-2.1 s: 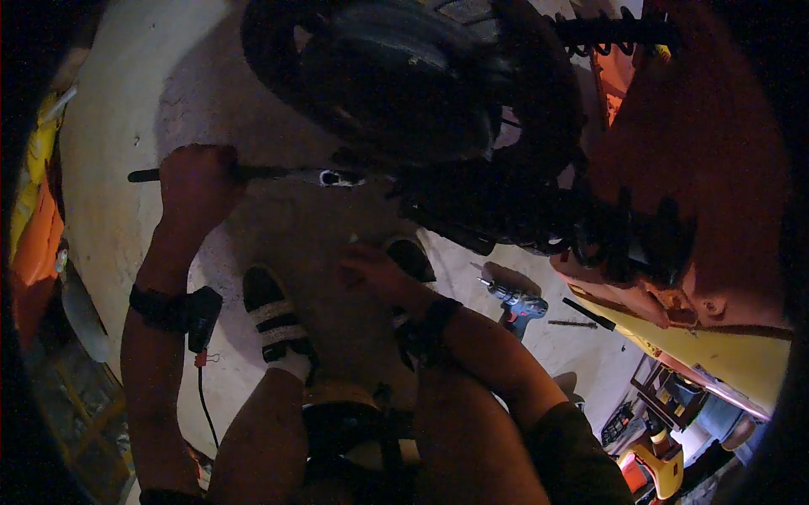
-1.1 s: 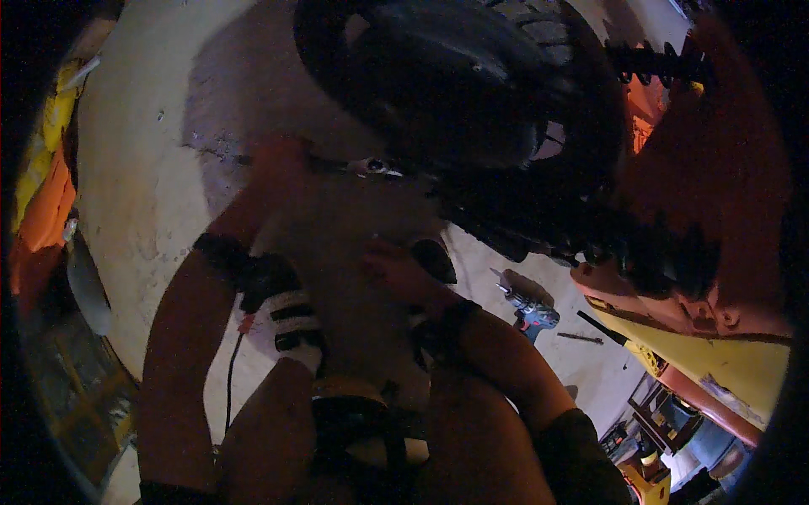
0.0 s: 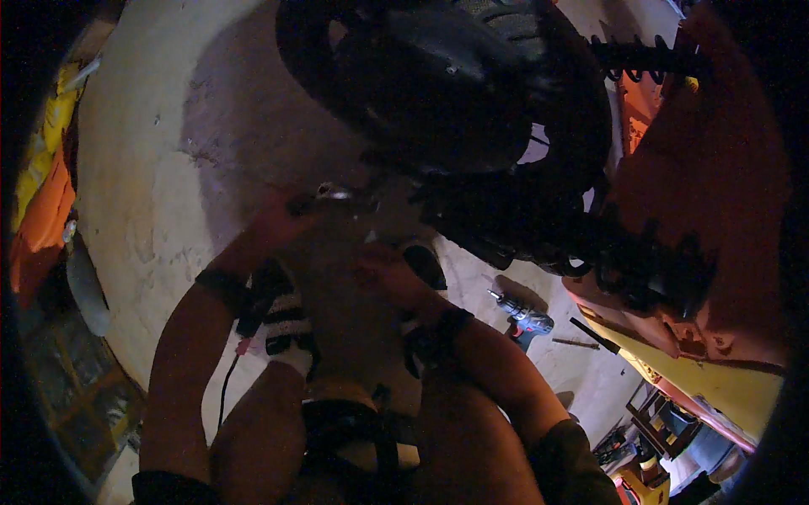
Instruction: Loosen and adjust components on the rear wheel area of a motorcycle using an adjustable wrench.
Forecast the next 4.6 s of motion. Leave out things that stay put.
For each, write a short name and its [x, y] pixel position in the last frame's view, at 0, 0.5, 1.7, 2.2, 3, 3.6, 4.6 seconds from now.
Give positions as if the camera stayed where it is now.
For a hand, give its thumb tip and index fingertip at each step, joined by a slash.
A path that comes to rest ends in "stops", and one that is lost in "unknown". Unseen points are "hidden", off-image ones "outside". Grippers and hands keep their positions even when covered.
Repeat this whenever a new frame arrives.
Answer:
adjustable wrench with black handle: [312, 198] [267, 178] [301, 164] [347, 184] [313, 210] [268, 163] [294, 158]
left hand: [320, 217]/[307, 197] [250, 175]/[241, 177] [284, 161]/[282, 153] [348, 193]/[341, 176] [328, 215]/[319, 197] [254, 164]/[243, 153] [287, 160]/[278, 145]
right hand: [361, 266]/[354, 255] [355, 266]/[350, 255] [371, 277]/[357, 261] [367, 275]/[357, 262] [357, 284]/[349, 269] [367, 274]/[362, 258] [365, 282]/[355, 268]

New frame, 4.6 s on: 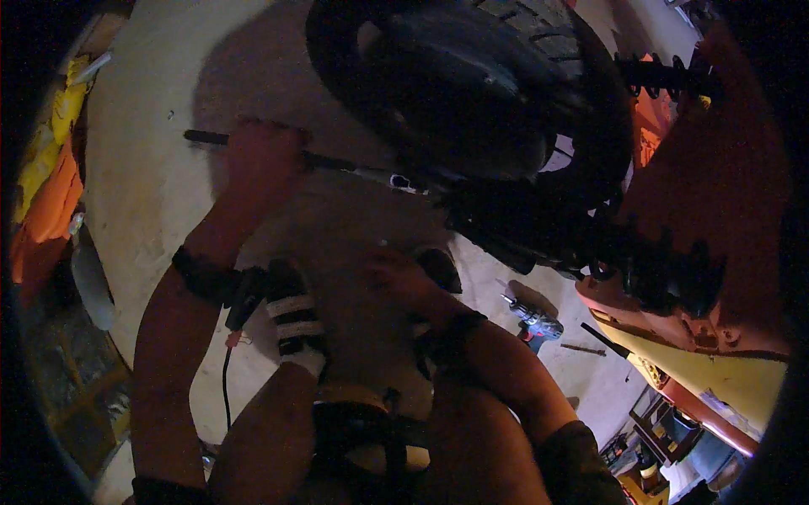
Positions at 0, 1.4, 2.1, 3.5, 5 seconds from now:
adjustable wrench with black handle: [311, 159] [288, 208] [291, 165] [357, 191] [293, 159]
left hand: [304, 161]/[295, 146] [293, 215]/[283, 207] [279, 167]/[267, 160] [359, 205]/[351, 185] [281, 155]/[270, 153]

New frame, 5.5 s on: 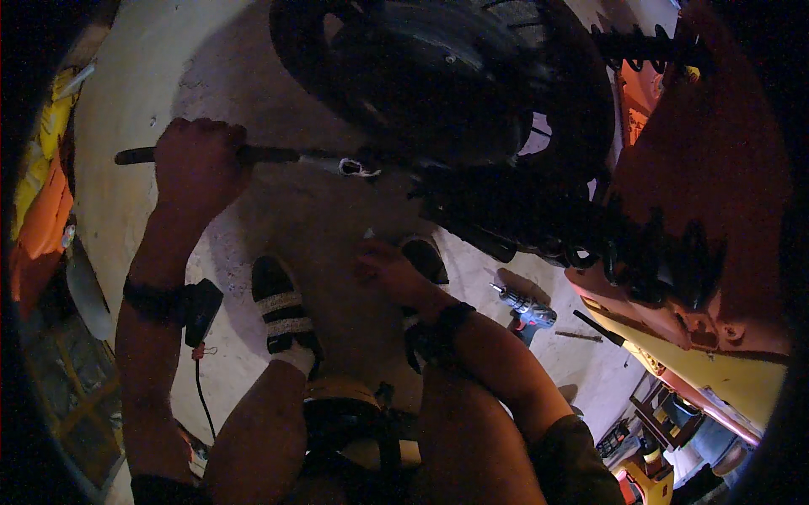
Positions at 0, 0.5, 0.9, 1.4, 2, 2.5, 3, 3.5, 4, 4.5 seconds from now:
adjustable wrench with black handle: [255, 154] [263, 142] [266, 135] [309, 127] [344, 123] [338, 196] [310, 222] [247, 180] [267, 164] [254, 148]
left hand: [238, 151]/[226, 150] [240, 130]/[243, 123] [262, 140]/[267, 117] [309, 189]/[310, 166] [298, 179]/[293, 155] [331, 219]/[326, 202] [313, 245]/[303, 229] [226, 184]/[220, 182] [242, 156]/[234, 156] [228, 142]/[218, 142]

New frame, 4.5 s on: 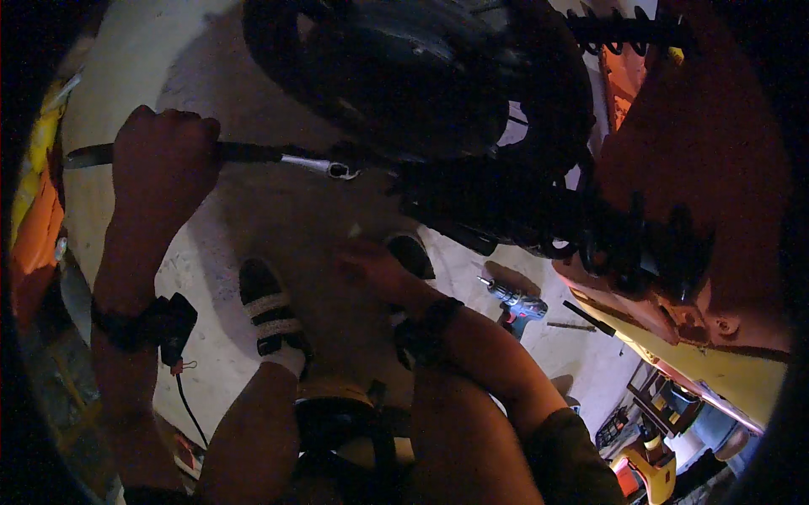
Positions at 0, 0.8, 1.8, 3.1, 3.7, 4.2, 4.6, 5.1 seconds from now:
adjustable wrench with black handle: [231, 151] [370, 9] [267, 222] [248, 189] [240, 175] [253, 167] [276, 159] [318, 185]
left hand: [206, 148]/[196, 148] [293, 192]/[292, 177] [273, 233]/[260, 224] [243, 189]/[236, 189] [229, 175]/[222, 169] [242, 165]/[233, 160] [281, 159]/[261, 153] [325, 203]/[315, 186]
right hand: [344, 274]/[336, 258] [364, 275]/[350, 261] [348, 269]/[343, 251] [345, 272]/[333, 257] [350, 276]/[338, 260] [352, 266]/[345, 250] [352, 268]/[343, 255] [345, 272]/[338, 250]

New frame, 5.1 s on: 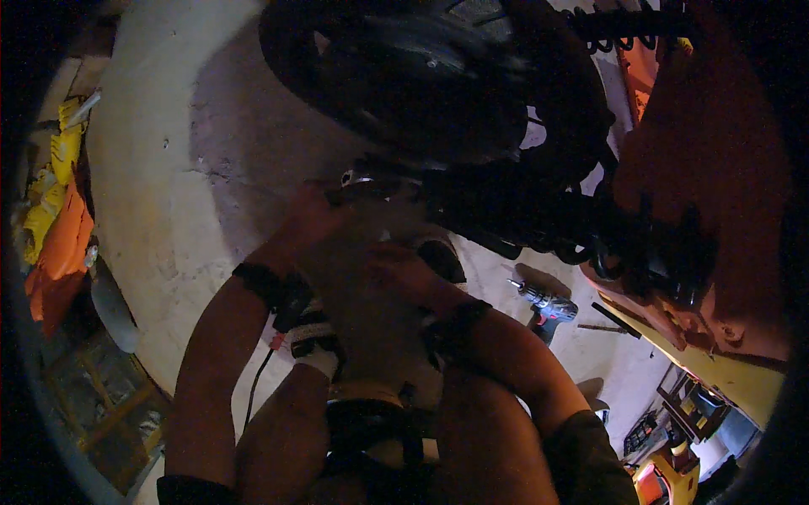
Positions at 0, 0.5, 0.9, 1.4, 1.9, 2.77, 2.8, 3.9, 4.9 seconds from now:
adjustable wrench with black handle: [345, 192] [336, 193] [314, 207] [268, 197] [265, 190] [259, 169] [260, 171] [256, 161] [300, 151]
left hand: [354, 209]/[342, 193] [341, 205]/[326, 197] [321, 215]/[312, 205] [276, 206]/[268, 199] [263, 186]/[252, 184] [248, 165]/[233, 168] [247, 167]/[235, 169] [238, 152]/[227, 153] [291, 146]/[280, 140]
right hand: [375, 276]/[367, 255] [369, 264]/[361, 251] [357, 261]/[352, 254] [364, 269]/[358, 258] [371, 272]/[362, 253] [373, 271]/[364, 256] [372, 269]/[364, 255] [371, 277]/[365, 258] [376, 278]/[364, 260]

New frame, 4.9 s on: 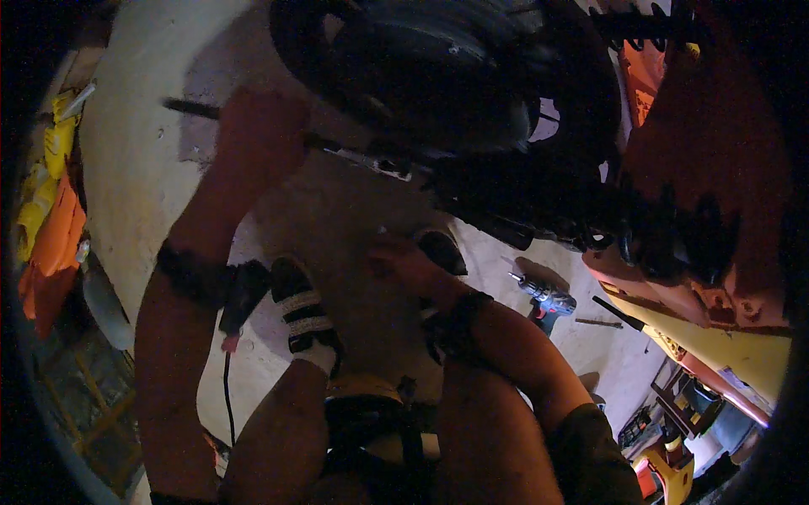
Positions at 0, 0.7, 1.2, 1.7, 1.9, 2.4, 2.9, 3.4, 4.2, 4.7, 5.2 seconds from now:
adjustable wrench with black handle: [307, 139] [333, 243] [327, 249] [345, 259] [294, 269] [312, 254] [316, 258] [319, 252] [325, 244] stops
left hand: [299, 134]/[287, 128] [334, 244]/[325, 236] [323, 261]/[314, 248] [348, 305]/[348, 266] [341, 297]/[339, 256] [325, 295]/[319, 248] [311, 292]/[302, 237] [306, 301]/[304, 249] [315, 297]/[302, 233] [311, 293]/[302, 235] [317, 285]/[306, 238]
right hand: [377, 271]/[366, 253] [380, 259]/[375, 248] [370, 252]/[363, 251] [359, 260]/[348, 268] [331, 283]/[324, 284] [314, 290]/[310, 293] [301, 259]/[299, 267] [298, 238]/[294, 250] [305, 230]/[302, 240] [309, 241]/[303, 244] [320, 208]/[304, 229]

